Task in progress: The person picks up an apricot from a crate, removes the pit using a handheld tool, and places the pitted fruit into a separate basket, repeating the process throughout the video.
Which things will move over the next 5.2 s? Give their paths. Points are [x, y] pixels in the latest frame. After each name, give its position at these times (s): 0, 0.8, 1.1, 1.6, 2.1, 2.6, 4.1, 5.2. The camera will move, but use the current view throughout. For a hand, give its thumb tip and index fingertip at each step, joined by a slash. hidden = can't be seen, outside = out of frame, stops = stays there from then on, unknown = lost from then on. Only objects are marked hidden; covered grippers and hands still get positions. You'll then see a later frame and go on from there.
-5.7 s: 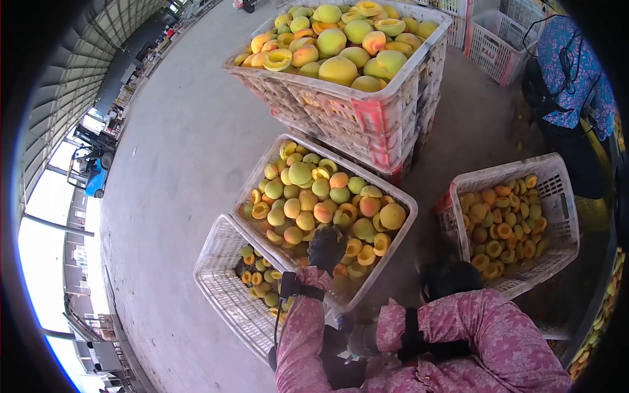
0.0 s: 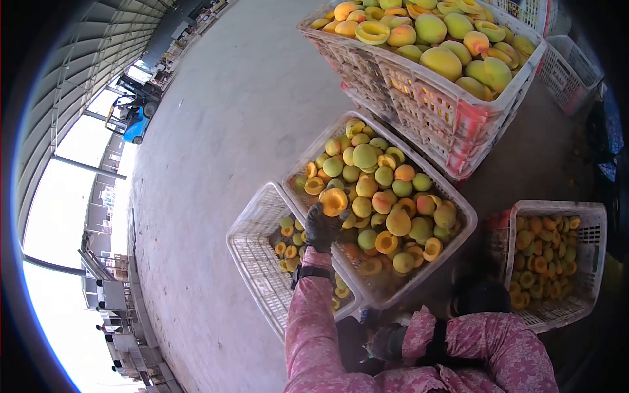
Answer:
green-handled pitting tool: hidden hidden [371, 243] [417, 202] [397, 208] stops
orange apricot half: [333, 201] [326, 213] [328, 217] hidden hidden hidden hidden hidden
left hand: [344, 208]/[333, 191] [322, 223]/[318, 195] [329, 232]/[318, 193] [296, 246]/[289, 226] [339, 194]/[327, 180] [302, 218]/[285, 202] [372, 210]/[358, 197] [368, 234]/[364, 195]
right hand: [381, 352]/[382, 347] [383, 346]/[382, 338] [366, 267]/[360, 251] [400, 214]/[403, 201] [383, 221]/[387, 209] [383, 223]/[386, 212] [390, 220]/[393, 208] [389, 219]/[391, 212]

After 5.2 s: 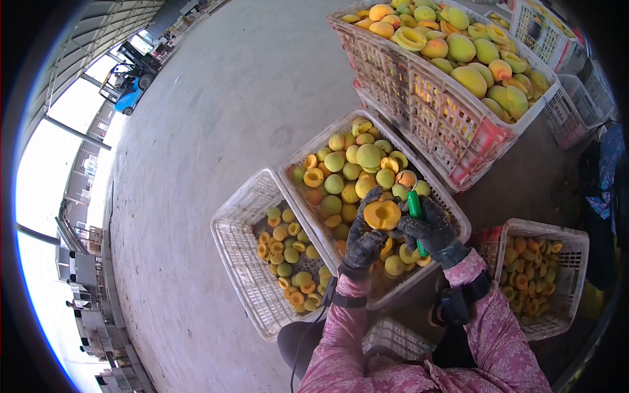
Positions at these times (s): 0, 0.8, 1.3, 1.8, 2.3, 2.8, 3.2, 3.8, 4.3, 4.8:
green-handled pitting tool: [415, 207] [406, 215] [423, 203] [421, 206] [414, 212] [407, 214] [417, 211] [428, 205] stops
yellow-orange apricot half: [382, 214] [371, 228] hidden hidden hidden hidden hidden hidden hidden hidden
green apricot half: hidden hidden hidden [369, 235] [383, 233] [391, 235] [371, 239] hidden hidden hidden
left hand: [384, 230]/[378, 192] [374, 236]/[360, 196] [358, 238]/[361, 213] [359, 241]/[366, 207] [387, 248]/[378, 199] [393, 248]/[392, 210] [384, 256]/[365, 210] [384, 241]/[377, 230] [361, 244]/[359, 231] [410, 265]/[396, 239]
right hand: [404, 218]/[405, 211] [398, 230]/[397, 212] [411, 214]/[412, 198] [410, 217]/[411, 203] [403, 225]/[404, 211] [398, 235]/[399, 215] [404, 227]/[408, 217] [417, 216]/[421, 205] stops

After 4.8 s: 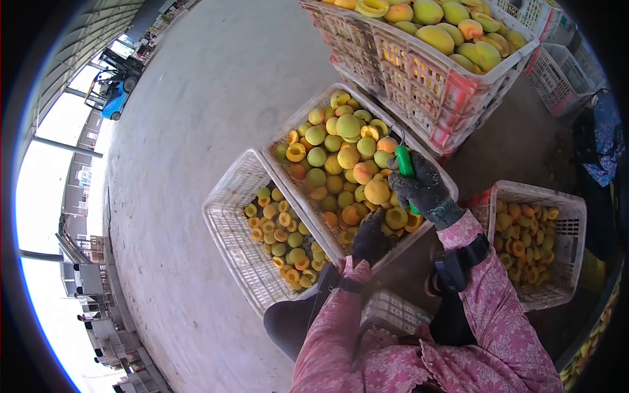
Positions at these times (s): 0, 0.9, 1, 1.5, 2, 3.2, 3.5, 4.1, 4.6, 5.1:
green-handled pitting tool: [404, 164] [396, 170] [388, 179] [368, 200] [373, 221] [347, 268] [382, 216] [389, 201] [385, 213] [384, 207]
yellow-orange apricot half: hidden [366, 221] [360, 217] [350, 224] [328, 229] [330, 245] hidden hidden hidden hidden
large yellow apricot half: hidden hidden hidden hidden hidden hidden hidden hidden [360, 240] [331, 240]
left hand: [397, 231]/[381, 205] [359, 231]/[364, 201] [357, 229]/[357, 196] [368, 243]/[351, 196] [324, 222]/[330, 203] [309, 230]/[326, 219] [290, 227]/[279, 220] [358, 233]/[353, 216] [356, 249]/[348, 240] [332, 239]/[328, 216]
right hand: [394, 176]/[394, 160] [386, 183]/[384, 170] [380, 192]/[376, 179] [360, 218]/[353, 198] [368, 246]/[363, 232] [344, 283]/[343, 267] [381, 235]/[381, 214] [384, 219]/[383, 194] [375, 233]/[371, 209] [372, 223]/[371, 202]

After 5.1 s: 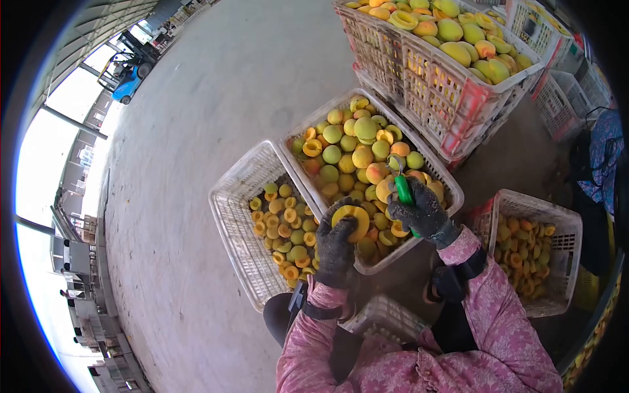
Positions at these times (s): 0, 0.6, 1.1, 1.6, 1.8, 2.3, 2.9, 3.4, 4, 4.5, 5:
green-handled pitting tool: [404, 192] [426, 167] [425, 168] [424, 171] [421, 172] [427, 168] [429, 163] [427, 166] [432, 163] stops
yellow apricot half: hidden hidden [378, 220] [369, 216] [364, 216] [313, 211] hidden hidden hidden hidden hidden
orange apricot half: [389, 189] [389, 189] [389, 189] [389, 189] [389, 189] [389, 189] [389, 189] [389, 189] [377, 195] [363, 200] hidden
left hand: [351, 220]/[348, 199] [382, 214]/[375, 215] [385, 219]/[376, 213] [349, 213]/[379, 197] [377, 220]/[377, 199] [305, 213]/[325, 191] [404, 216]/[399, 211] [373, 209]/[385, 207] [392, 186]/[374, 175] [347, 198]/[370, 180] [327, 199]/[340, 186]
right hand: [393, 205]/[392, 187] [415, 175]/[415, 166] [415, 178]/[415, 167] [412, 179]/[413, 169] [411, 182]/[410, 168] [414, 176]/[414, 162] [417, 173]/[417, 158] [416, 175]/[416, 162] [420, 171]/[419, 159] [419, 171]/[417, 153] [420, 172]/[419, 159]

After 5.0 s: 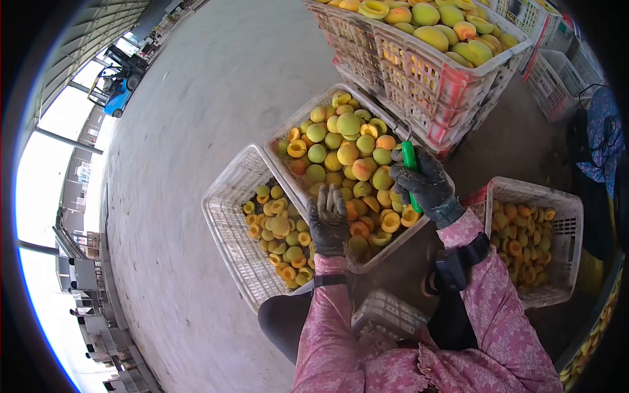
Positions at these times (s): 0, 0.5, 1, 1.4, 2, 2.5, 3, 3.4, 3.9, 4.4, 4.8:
green-handled pitting tool: [409, 158] [409, 159] [407, 160] [405, 161] [403, 162] [404, 159] [399, 155] [392, 156] [395, 148] [400, 143] [406, 140]
pale yellow apricot half: [390, 221] [386, 213] [293, 211] hidden hidden hidden hidden hidden hidden hidden hidden
left hand: [310, 202]/[323, 187] [392, 223]/[390, 205] [279, 219]/[300, 189] [352, 200]/[339, 189] [339, 210]/[340, 189] [295, 203]/[271, 197] [370, 194]/[354, 182] [371, 205]/[359, 203] [362, 202]/[357, 196] [368, 184]/[351, 174] [358, 183]/[349, 172]
right hand: [397, 169]/[396, 155] [394, 171]/[394, 154] [396, 169]/[398, 159] [393, 172]/[396, 163] [390, 174]/[393, 161] [393, 169]/[395, 160] [388, 164]/[387, 155] [381, 167]/[380, 155] [384, 157]/[385, 148] [389, 152]/[390, 141] [394, 148]/[395, 136]

